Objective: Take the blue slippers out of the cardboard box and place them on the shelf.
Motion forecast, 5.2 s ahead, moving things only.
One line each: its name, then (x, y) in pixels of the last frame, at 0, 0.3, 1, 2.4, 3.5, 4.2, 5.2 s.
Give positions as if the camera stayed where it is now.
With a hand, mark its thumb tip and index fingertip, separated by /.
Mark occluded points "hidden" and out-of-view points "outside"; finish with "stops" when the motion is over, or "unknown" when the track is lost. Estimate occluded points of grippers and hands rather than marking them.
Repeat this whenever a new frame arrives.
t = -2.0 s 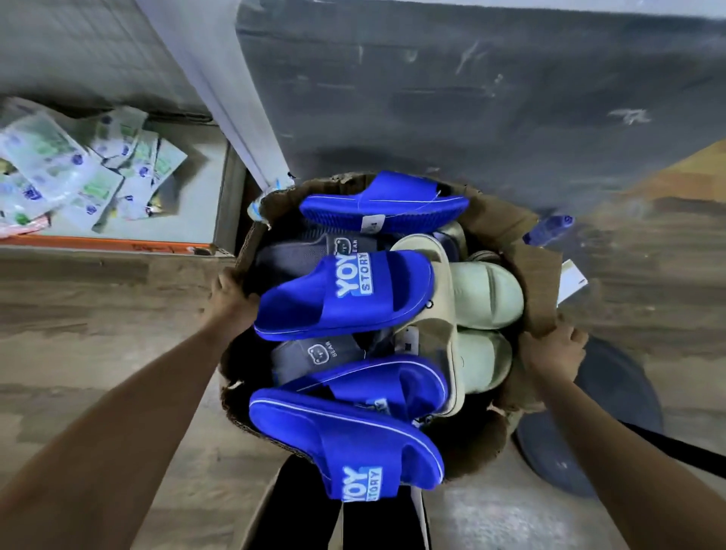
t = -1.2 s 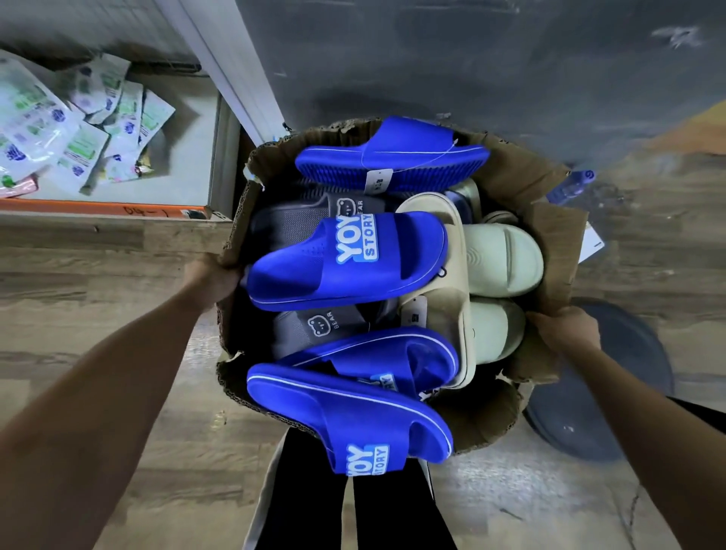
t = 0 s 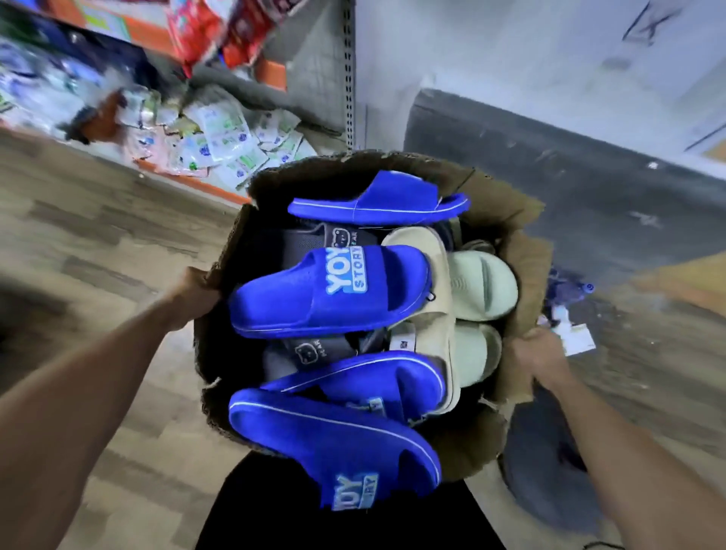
cardboard box of slippers: (365, 318) (337, 332) (262, 508) outside outside outside outside
left hand: (215, 298)/(219, 300) (148, 337)/(142, 339) outside outside outside outside outside
right hand: (507, 339)/(510, 352) (501, 313)/(518, 323) (336, 331)/(349, 331) outside outside outside outside

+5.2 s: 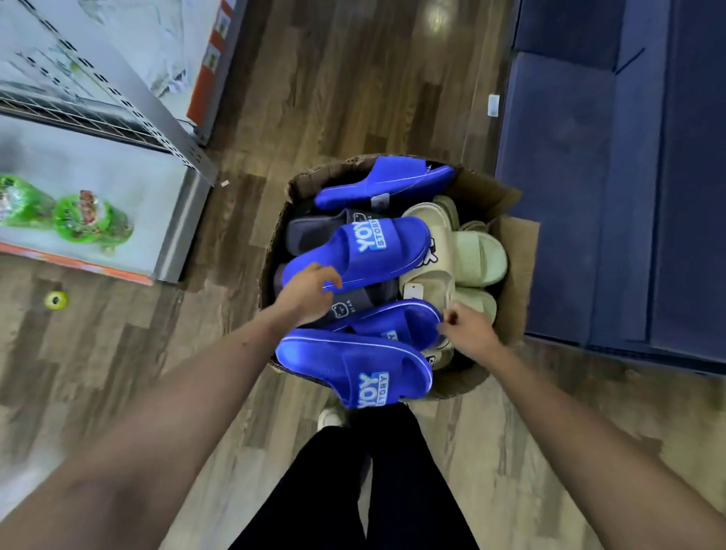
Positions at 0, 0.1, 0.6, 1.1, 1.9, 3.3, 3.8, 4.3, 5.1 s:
blue YOY slipper: (356, 366) (356, 366) (356, 366) (363, 361) (339, 274) (381, 100) outside hidden outside
blue YOY slipper: (391, 324) (391, 324) (391, 324) (391, 324) (372, 339) (518, 190) hidden hidden hidden
left hand: (321, 292)/(336, 286) (328, 307)/(341, 304) (303, 290)/(314, 293) (324, 370)/(315, 380) (332, 290)/(333, 292) outside/(450, 6) unknown
right hand: (439, 325)/(445, 327) (418, 334)/(425, 335) (381, 342)/(384, 344) (386, 382)/(414, 371) (384, 364)/(372, 370) (506, 127)/(509, 94) unknown

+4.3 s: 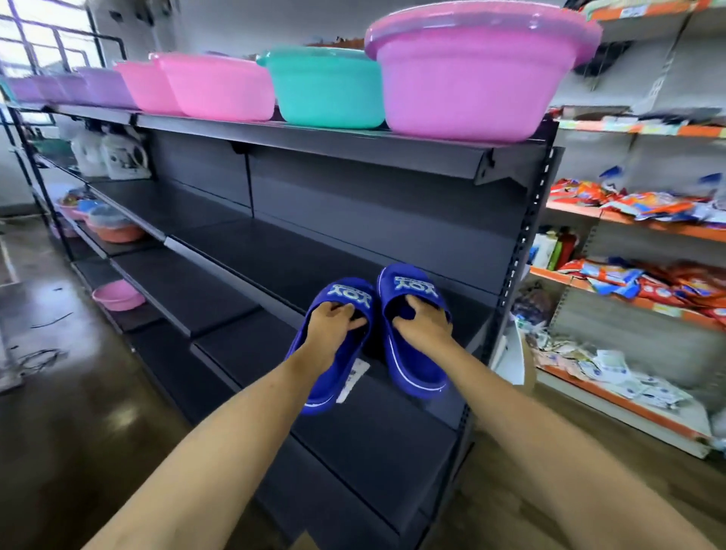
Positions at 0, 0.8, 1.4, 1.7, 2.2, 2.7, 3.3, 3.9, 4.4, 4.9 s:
blue YOY slipper: (332, 340) (374, 318) (396, 303) (393, 297) stops
blue YOY slipper: (413, 329) (433, 324) (441, 318) stops
left hand: (350, 310)/(359, 307) (398, 298)/(394, 308) (417, 286)/(419, 297) (392, 316)/(398, 307) (305, 402)/(319, 386) outside outside outside outside outside
right hand: (393, 317)/(400, 299) (416, 328)/(420, 317) (421, 319)/(430, 308) (422, 319)/(430, 309) (331, 390)/(326, 358) outside outside outside outside outside

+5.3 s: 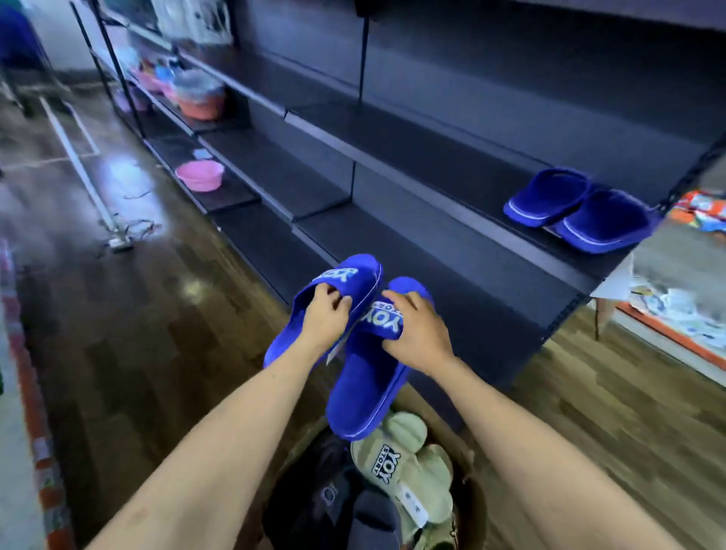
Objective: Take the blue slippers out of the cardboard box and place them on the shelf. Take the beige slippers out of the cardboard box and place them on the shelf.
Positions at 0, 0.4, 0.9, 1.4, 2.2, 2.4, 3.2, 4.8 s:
blue YOY slipper: (377, 358) (353, 333) (257, 271) (254, 220) (470, 188) (475, 188) (483, 174) (505, 192)
blue YOY slipper: (324, 310) (313, 280) (219, 225) (223, 179) (432, 151) (431, 158) (432, 149) (446, 143)
left hand: (346, 299)/(338, 289) (329, 267)/(321, 248) (242, 230)/(230, 197) (218, 206)/(219, 173) (449, 153)/(452, 134) (454, 152)/(454, 147) (430, 169)/(446, 161) (356, 294)/(370, 305)
right hand: (385, 337)/(385, 288) (360, 305)/(365, 272) (264, 248)/(271, 232) (259, 192)/(262, 177) (484, 150)/(474, 143) (482, 153)/(477, 143) (451, 172)/(467, 174) (349, 359)/(367, 368)

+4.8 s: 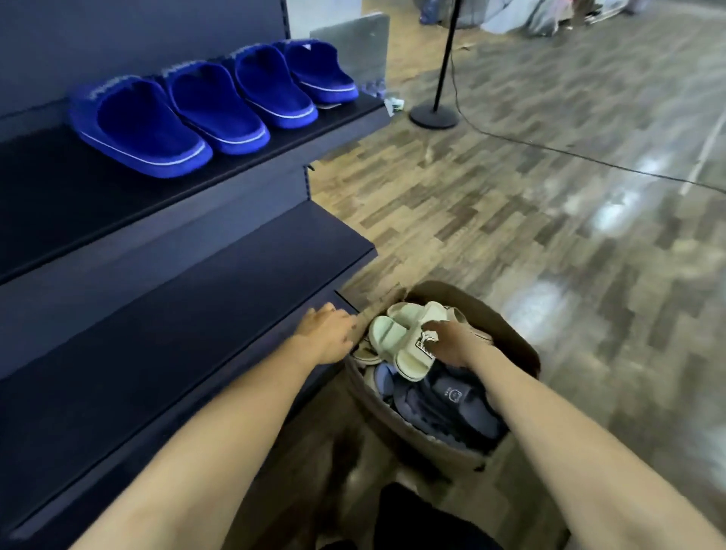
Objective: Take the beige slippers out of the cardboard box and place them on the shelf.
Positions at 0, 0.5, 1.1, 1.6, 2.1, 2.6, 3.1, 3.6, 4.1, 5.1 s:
beige YOY slipper: (421, 340) (421, 340) (421, 340) (421, 340) (427, 338) (417, 347) (388, 327) (417, 278) (330, 274) (66, 260)
beige YOY slipper: (467, 325) (467, 325) (467, 325) (467, 325) (459, 320) (450, 320) (471, 302) (530, 270) (428, 274) (81, 258)
left hand: (349, 332)/(354, 319) (425, 359)/(424, 360) (422, 331)/(419, 337) (414, 327)/(412, 333) (431, 341)/(429, 333) (423, 345)/(419, 342) (424, 306)/(407, 306) (451, 264)/(439, 273) (394, 274)/(345, 248) outside
right hand: (428, 342)/(423, 328) (485, 376)/(479, 371) (470, 347)/(465, 347) (445, 327)/(441, 324) (464, 325)/(462, 320) (448, 318)/(448, 323) (464, 286)/(469, 299) (521, 252)/(543, 264) (402, 269)/(411, 265) (6, 247)/(31, 222)

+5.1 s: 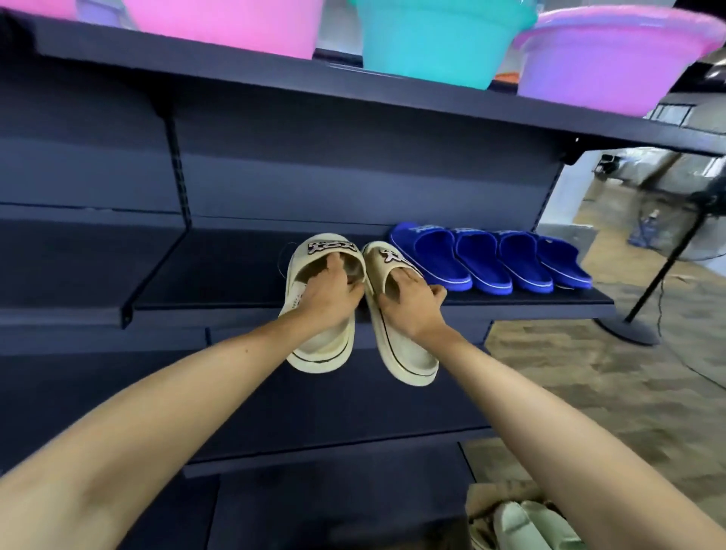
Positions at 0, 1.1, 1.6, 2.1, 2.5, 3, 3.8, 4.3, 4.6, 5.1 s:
beige YOY slipper: (323, 302) (319, 287) (329, 285) (336, 268) (321, 260) (321, 260) hidden hidden hidden hidden
beige YOY slipper: (400, 311) (374, 253) (371, 250) (367, 246) (375, 250) hidden hidden hidden hidden hidden
pale green slipper: (517, 528) (517, 528) (517, 528) (517, 528) (517, 528) (517, 528) (517, 528) (525, 542) (523, 548) (596, 535)
left hand: (360, 279)/(337, 257) (347, 238)/(336, 245) (345, 253)/(337, 244) (349, 254)/(354, 250) (406, 323)/(410, 318) (558, 434)/(557, 422) (538, 460)/(533, 456) (489, 516)/(484, 514) (483, 518)/(479, 514) (491, 523)/(488, 522)
right hand: (379, 289)/(387, 281) (359, 242)/(356, 240) (350, 249)/(349, 254) (359, 275)/(361, 262) (447, 334)/(439, 311) (605, 493)/(592, 485) outside outside outside outside

